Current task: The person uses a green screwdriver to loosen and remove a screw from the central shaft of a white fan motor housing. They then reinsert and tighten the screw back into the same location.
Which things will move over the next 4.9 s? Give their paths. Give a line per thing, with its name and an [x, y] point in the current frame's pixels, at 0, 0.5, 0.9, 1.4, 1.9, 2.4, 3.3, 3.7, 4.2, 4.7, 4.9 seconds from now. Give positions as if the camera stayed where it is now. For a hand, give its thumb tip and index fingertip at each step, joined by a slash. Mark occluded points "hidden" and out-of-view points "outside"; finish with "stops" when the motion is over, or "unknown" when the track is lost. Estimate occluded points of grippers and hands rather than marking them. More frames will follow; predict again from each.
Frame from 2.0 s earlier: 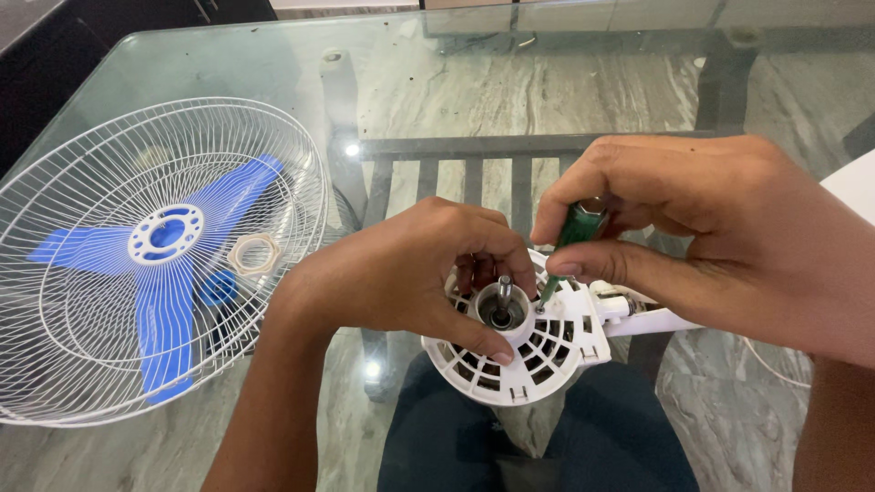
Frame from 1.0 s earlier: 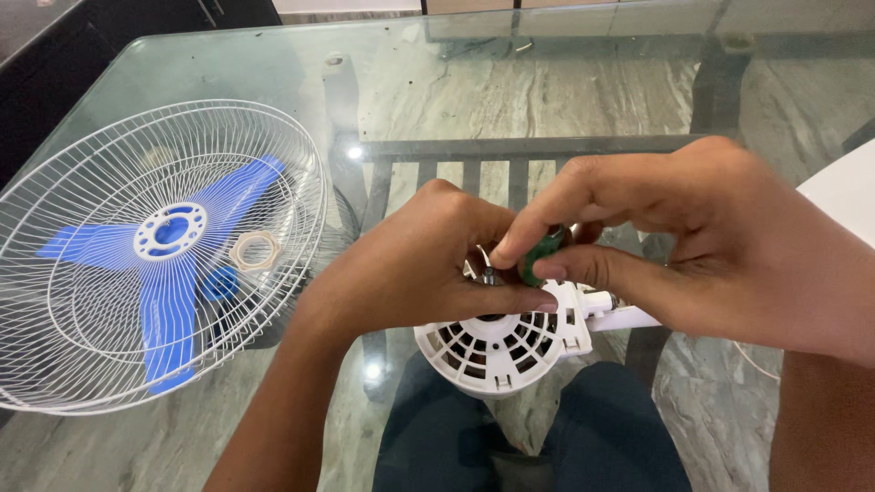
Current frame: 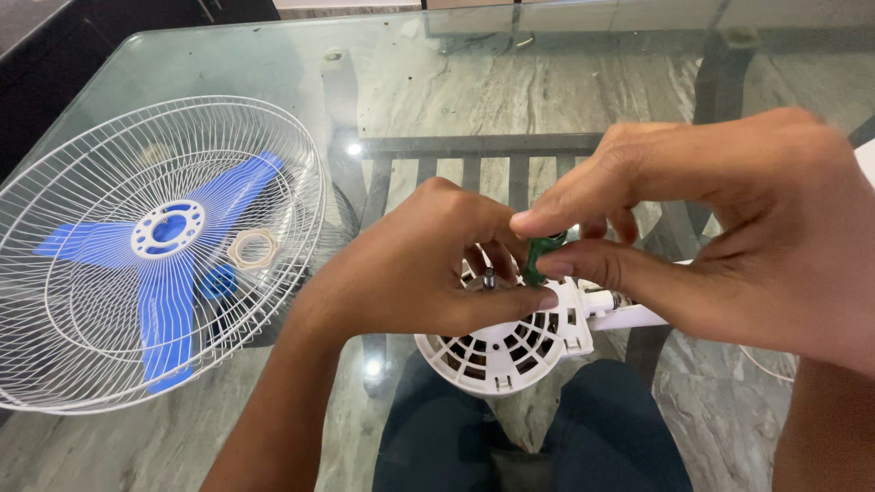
green screwdriver: [540, 256] [552, 235] [553, 238] [560, 231] [553, 235] [534, 250] [537, 259] [537, 250] [541, 245] [535, 261] [543, 244]
right hand: [563, 261]/[533, 222] [543, 257]/[546, 208] [550, 260]/[552, 210] [536, 246]/[574, 195] [542, 259]/[573, 210] [549, 250]/[519, 207] [550, 245]/[532, 222] [559, 256]/[511, 197] [529, 262]/[524, 222] [573, 256]/[512, 238] [538, 264]/[534, 189]

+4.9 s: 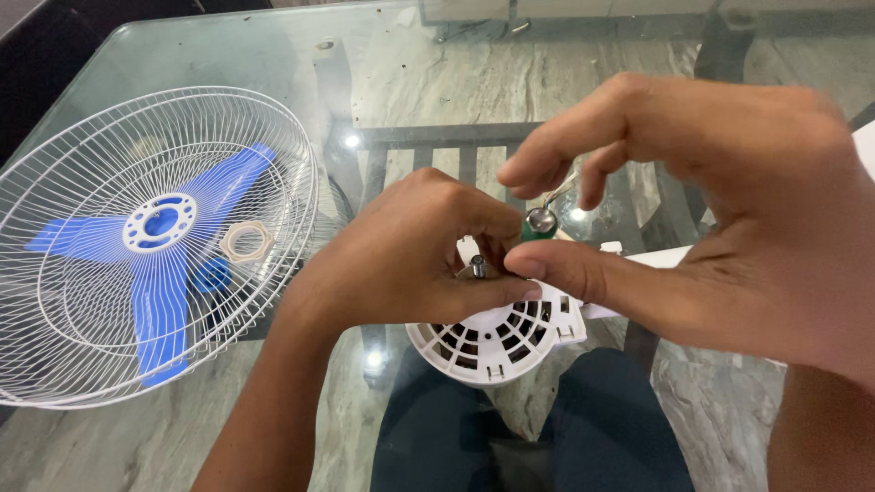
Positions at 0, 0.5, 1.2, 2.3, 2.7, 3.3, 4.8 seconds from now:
green screwdriver: [537, 232] [526, 256] [526, 248] [586, 205] [592, 201] [599, 198] hidden
left hand: [521, 294]/[507, 275] [531, 294]/[516, 263] [502, 312]/[496, 288] [511, 307]/[493, 285] [503, 326]/[497, 290] [519, 291]/[499, 279] [427, 192]/[440, 224]
right hand: [533, 254]/[528, 174] [535, 236]/[516, 202] [587, 227]/[490, 218] [550, 220]/[513, 163] [556, 216]/[519, 167] [564, 211]/[532, 164] [541, 248]/[532, 166]

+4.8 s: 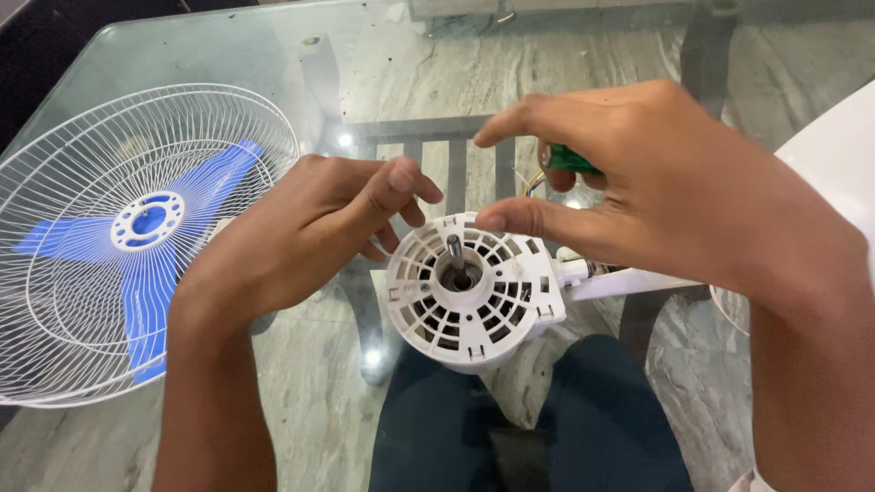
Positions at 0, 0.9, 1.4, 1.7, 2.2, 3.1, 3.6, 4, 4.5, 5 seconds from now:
green screwdriver: hidden hidden [679, 220] [671, 226] [698, 187] [702, 215] [694, 160] [694, 163] [719, 188] [739, 204]
white fan body with motor housing: [476, 294] [486, 263] [478, 216] [476, 210] [475, 210] [469, 196] [479, 180] [479, 181] [472, 194] [474, 251]
left hand: [402, 173]/[422, 210] [479, 319]/[445, 189] [465, 285]/[433, 175] [458, 274]/[439, 181] [417, 200]/[459, 202] [457, 269]/[411, 167] [441, 201]/[433, 162] [439, 203]/[432, 161] [438, 224]/[416, 170] [429, 232]/[411, 186]
right hand: [518, 227]/[509, 147] [541, 281]/[546, 192] [524, 260]/[534, 193] [529, 260]/[519, 199] [569, 248]/[541, 170] [589, 207]/[538, 185] [567, 206]/[541, 164] [567, 201]/[543, 166] [566, 199]/[551, 170] [569, 230]/[552, 189]

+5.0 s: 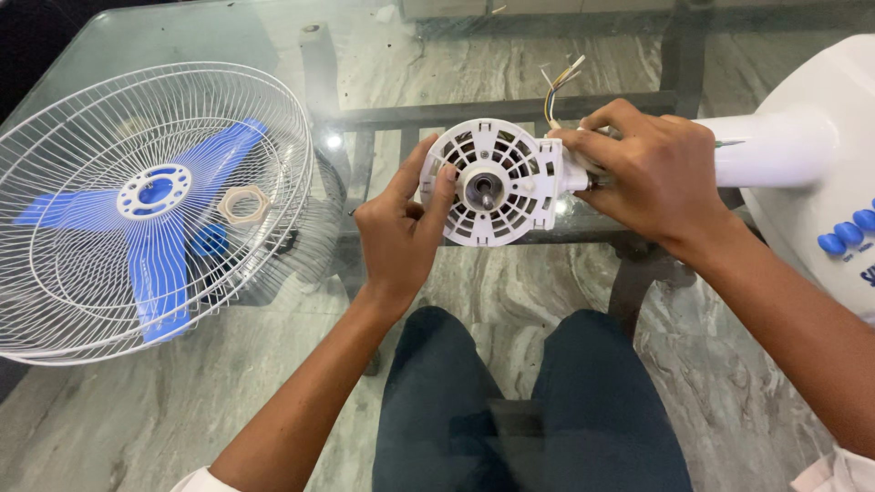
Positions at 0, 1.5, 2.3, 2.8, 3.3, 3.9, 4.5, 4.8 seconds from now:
green screwdriver: [719, 144] [597, 28] [446, 65] [444, 87] stops
white fan body with motor housing: [492, 183] [493, 196] [495, 212] stops
left hand: [450, 171]/[434, 131] [509, 245]/[436, 134] [493, 249]/[451, 169] stops
right hand: [571, 180]/[557, 139] [582, 22]/[553, 25] [414, 81]/[422, 24] [442, 100]/[419, 43] [439, 92]/[420, 40] [439, 99]/[429, 49] stops

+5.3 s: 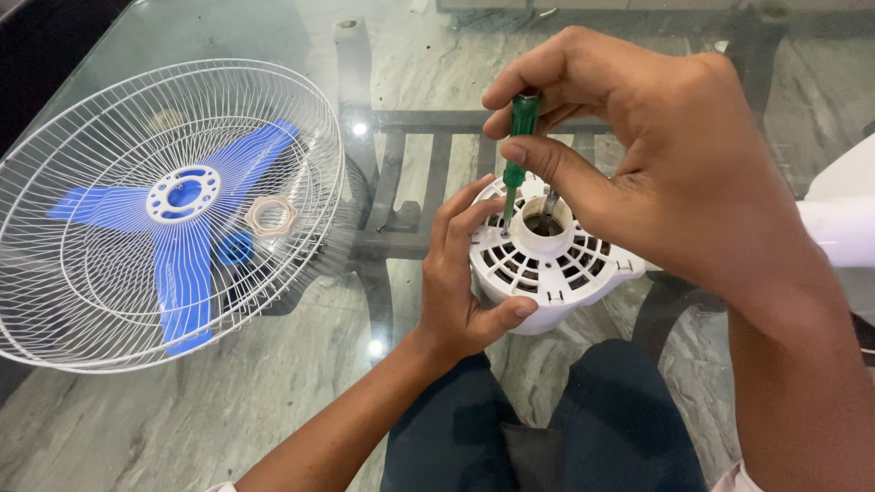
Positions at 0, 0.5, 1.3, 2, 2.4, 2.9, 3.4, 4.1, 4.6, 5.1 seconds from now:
green screwdriver: [520, 145] [493, 172] [502, 161] [515, 161] [521, 156] [509, 159] [516, 163] [528, 163] [525, 153] [516, 162]
left hand: [535, 304]/[497, 205] [532, 303]/[491, 200] [497, 226]/[513, 194] [513, 215]/[514, 188] [516, 214]/[531, 166] [507, 204]/[523, 171] [537, 203]/[541, 136] [525, 205]/[547, 156] [546, 217]/[517, 177] [547, 213]/[548, 137]
right hand: [506, 150]/[501, 98] [496, 200]/[463, 155] [505, 171]/[475, 144] [509, 204]/[469, 126] [495, 156]/[522, 111] [527, 159]/[514, 128] [506, 147]/[536, 115] [534, 146]/[517, 118] [494, 171]/[513, 103] [516, 158]/[521, 109]

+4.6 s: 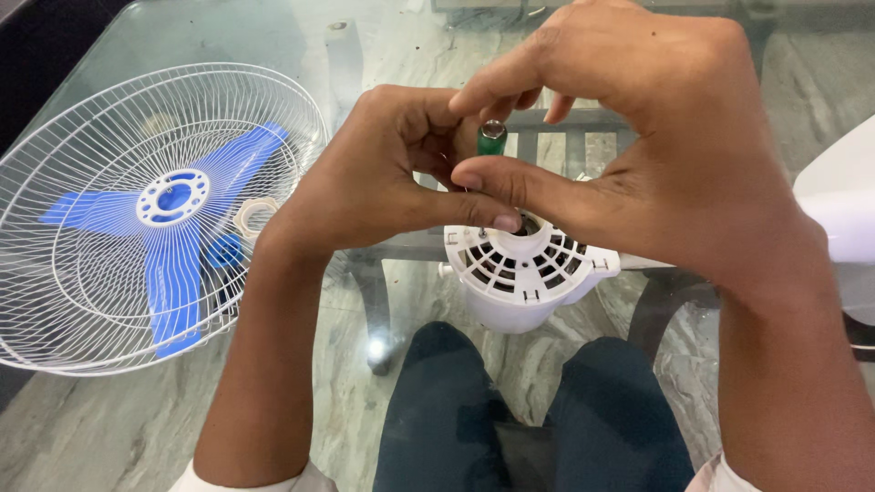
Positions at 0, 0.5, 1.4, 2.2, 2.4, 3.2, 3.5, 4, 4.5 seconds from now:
green screwdriver: [489, 153] [482, 162] [485, 164] [497, 164] [499, 183] [489, 168] [482, 177] [489, 159] [494, 172]
left hand: [519, 216]/[489, 176] [520, 212]/[520, 136] [488, 213]/[466, 182] [510, 217]/[514, 167] [500, 215]/[513, 165] [503, 217]/[481, 184] [505, 233]/[508, 164] [480, 215]/[482, 177] [460, 273]/[466, 225]
right hand: [460, 172]/[474, 104] [482, 158]/[483, 109] [520, 143]/[471, 87] [487, 172]/[487, 129] [511, 187]/[490, 157] [489, 146]/[513, 116] [475, 166]/[476, 128] [473, 184]/[470, 124] [520, 162]/[448, 122]

